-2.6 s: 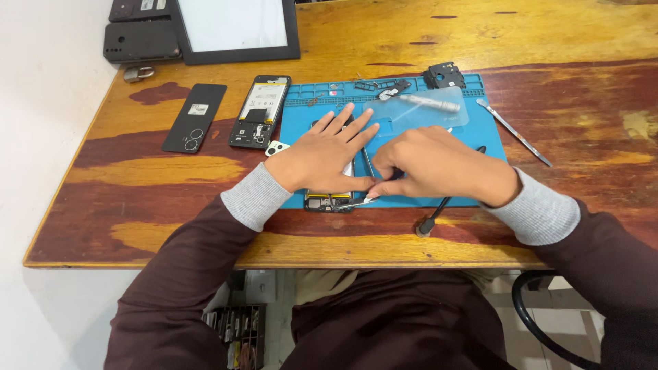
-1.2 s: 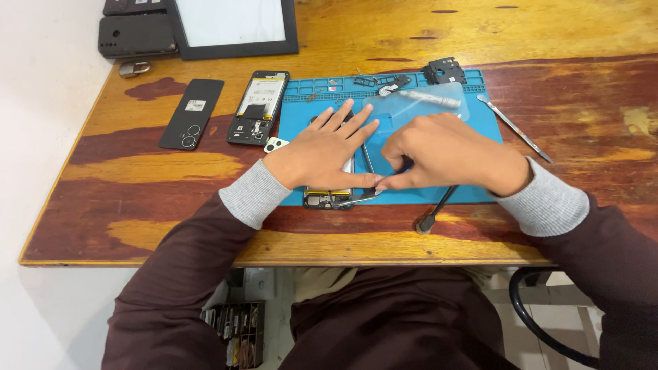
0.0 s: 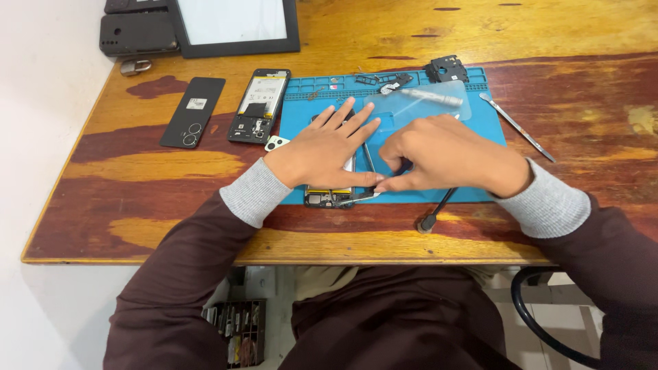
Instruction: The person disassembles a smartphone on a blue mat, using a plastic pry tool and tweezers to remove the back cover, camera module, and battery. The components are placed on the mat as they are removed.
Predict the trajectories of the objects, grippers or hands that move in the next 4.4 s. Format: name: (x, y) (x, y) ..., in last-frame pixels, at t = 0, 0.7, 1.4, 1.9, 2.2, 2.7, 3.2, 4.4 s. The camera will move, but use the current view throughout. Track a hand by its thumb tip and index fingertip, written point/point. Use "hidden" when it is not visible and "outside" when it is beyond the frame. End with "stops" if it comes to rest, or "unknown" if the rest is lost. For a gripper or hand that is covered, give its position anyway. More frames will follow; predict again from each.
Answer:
blue-handled metal pry tool: (402, 170) (402, 169) (403, 168) (404, 169) (403, 168) (420, 147) (407, 122) (385, 115)
left hand: (377, 185)/(375, 119) (377, 185)/(375, 120) (379, 185)/(376, 120) (378, 185)/(375, 119) (376, 186)/(375, 119) (382, 178)/(375, 116) (381, 192)/(357, 118) (382, 191)/(355, 107)
right hand: (385, 192)/(415, 170) (384, 191)/(418, 170) (386, 192)/(421, 170) (381, 194)/(413, 173) (381, 197)/(406, 173) (410, 168)/(418, 152) (405, 128)/(391, 124) (373, 124)/(381, 128)

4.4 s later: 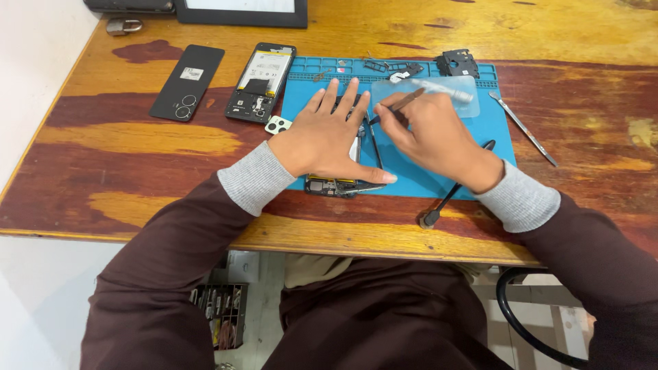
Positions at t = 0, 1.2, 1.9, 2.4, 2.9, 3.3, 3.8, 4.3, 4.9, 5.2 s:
phone midframe with black camera cover: (352, 147) (353, 146) (352, 146) (353, 146) (353, 146) (355, 147) (356, 147) (350, 147) (359, 176) (382, 156)
blue-handled metal pry tool: (395, 107) (378, 121) (380, 127) (374, 121) (375, 125) (377, 131) (377, 132) (426, 80) (479, 54) (501, 35)
left hand: (383, 185)/(361, 96) (383, 189)/(359, 96) (381, 191)/(359, 97) (378, 197)/(360, 96) (379, 198)/(360, 97) (379, 198)/(358, 99) (379, 199)/(360, 99) (370, 119)/(366, 83) (324, 207)/(380, 138) (364, 185)/(365, 123)
right hand: (381, 115)/(388, 120) (368, 124)/(390, 126) (368, 132)/(382, 130) (364, 135)/(382, 138) (365, 141)/(387, 146) (368, 145)/(389, 153) (371, 145)/(390, 154) (403, 85)/(403, 103) (467, 41)/(454, 64) (497, 14)/(486, 47)

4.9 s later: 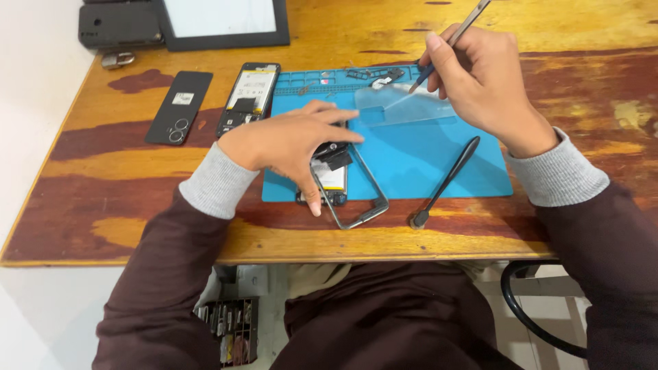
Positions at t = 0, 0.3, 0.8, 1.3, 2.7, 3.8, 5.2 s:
phone midframe with black camera cover: (343, 180) (365, 159) (366, 153) (367, 153) (370, 153) (363, 147) (368, 155)
blue-handled metal pry tool: (445, 49) (465, 29) (387, 116) (380, 124) (411, 122) (391, 153) (407, 129)
left hand: (312, 214)/(361, 141) (349, 188)/(346, 127) (332, 134)/(313, 75) (331, 168)/(308, 87) (333, 166)/(305, 97) (327, 172)/(329, 123) (325, 164)/(334, 160)
right hand: (431, 38)/(424, 62) (458, 9)/(454, 42) (370, 128)/(368, 133) (362, 138)/(361, 145) (397, 147)/(398, 155) (375, 175)/(383, 170) (386, 142)/(398, 140)

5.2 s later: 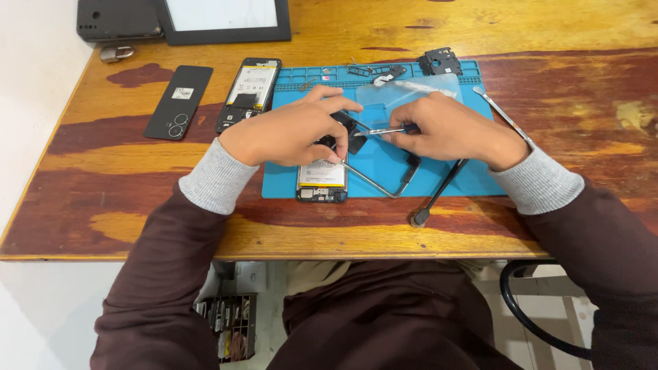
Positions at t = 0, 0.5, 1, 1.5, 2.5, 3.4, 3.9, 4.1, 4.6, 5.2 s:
phone midframe with black camera cover: (370, 154) (372, 156) (373, 161) (372, 161) (378, 163) (391, 121) (389, 121) (376, 127) (343, 139) (325, 137)
blue-handled metal pry tool: (409, 128) (412, 123) (413, 118) (419, 115) (411, 125) stops
clear plastic phone case: (409, 98) (409, 98) (409, 98) (401, 79) stops
left hand: (327, 162)/(335, 158) (340, 160)/(338, 157) (347, 160)/(345, 157) (336, 175)/(340, 166) (341, 172)/(346, 166) (334, 72)/(334, 76) (322, 52)/(324, 80) (334, 66)/(335, 79) (328, 73)/(330, 73) (315, 64)/(327, 70)
right hand: (388, 141)/(399, 140) (388, 132)/(399, 134) (396, 129)/(403, 126) (405, 117)/(411, 105) (380, 137)/(388, 140) (399, 102)/(411, 130) (400, 97)/(404, 120) (391, 101)/(397, 121) (367, 119)/(376, 142) (372, 121)/(375, 142)

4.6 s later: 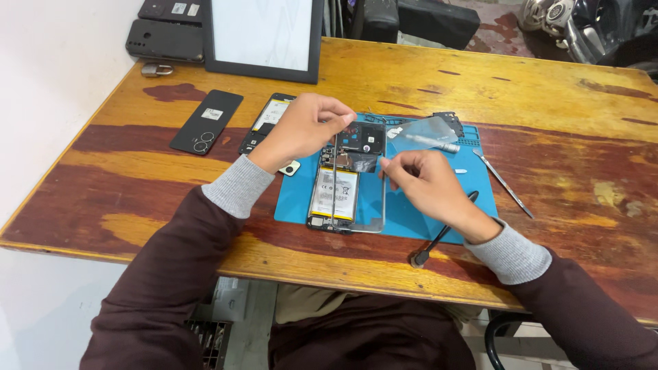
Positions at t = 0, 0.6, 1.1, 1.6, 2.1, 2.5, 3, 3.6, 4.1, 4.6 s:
opened smartphone with exposed battery: (334, 190) (334, 190) (334, 190) (334, 190) (334, 190) (334, 190) (341, 187) (342, 185) (368, 187) (382, 197)
phone midframe with black camera cover: (360, 177) (342, 173) (273, 157) (279, 156) (284, 185) (273, 172) (274, 167) stops
blue-handled metal pry tool: (427, 171) (427, 171) (420, 170) (426, 170) (426, 171) (425, 170) (425, 170) (424, 167) (441, 170) (438, 178)
left hand: (352, 119)/(352, 119) (341, 110)/(349, 116) (291, 98)/(294, 110) (272, 114)/(288, 113) (297, 134)/(296, 136) (281, 119)/(284, 118) (329, 240)/(352, 142) (367, 200)/(344, 129) (371, 205)/(387, 140) (380, 232)/(386, 178)
right hand: (382, 162)/(385, 184) (385, 165)/(385, 183) (420, 177)/(419, 172) (434, 162)/(431, 162) (431, 165)/(430, 166) (438, 180)/(437, 178) (447, 232)/(431, 217) (429, 175)/(421, 166) (450, 171)/(443, 167) (431, 184)/(426, 176)

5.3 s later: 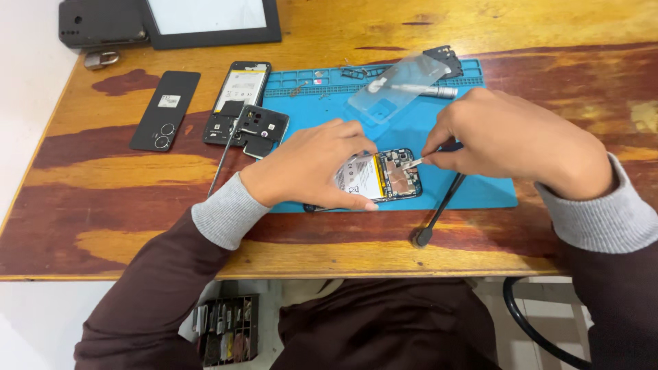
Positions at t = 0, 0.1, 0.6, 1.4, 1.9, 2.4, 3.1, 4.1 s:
blue-handled metal pry tool: (448, 149) (444, 149) (437, 149) (428, 147) (413, 129) (408, 147) (423, 102) (416, 110)
left hand: (370, 212)/(370, 152) (370, 212)/(370, 153) (370, 213)/(372, 153) (368, 214)/(372, 154) (380, 161)/(378, 131) (381, 172)/(367, 150) (375, 213)/(381, 146) (368, 203)/(356, 148)
right hand: (430, 164)/(426, 148) (432, 166)/(428, 150) (446, 167)/(458, 169) (418, 159)/(416, 144) (408, 131)/(402, 132) (434, 151)/(400, 140) (417, 111)/(407, 124) (404, 124)/(393, 133)

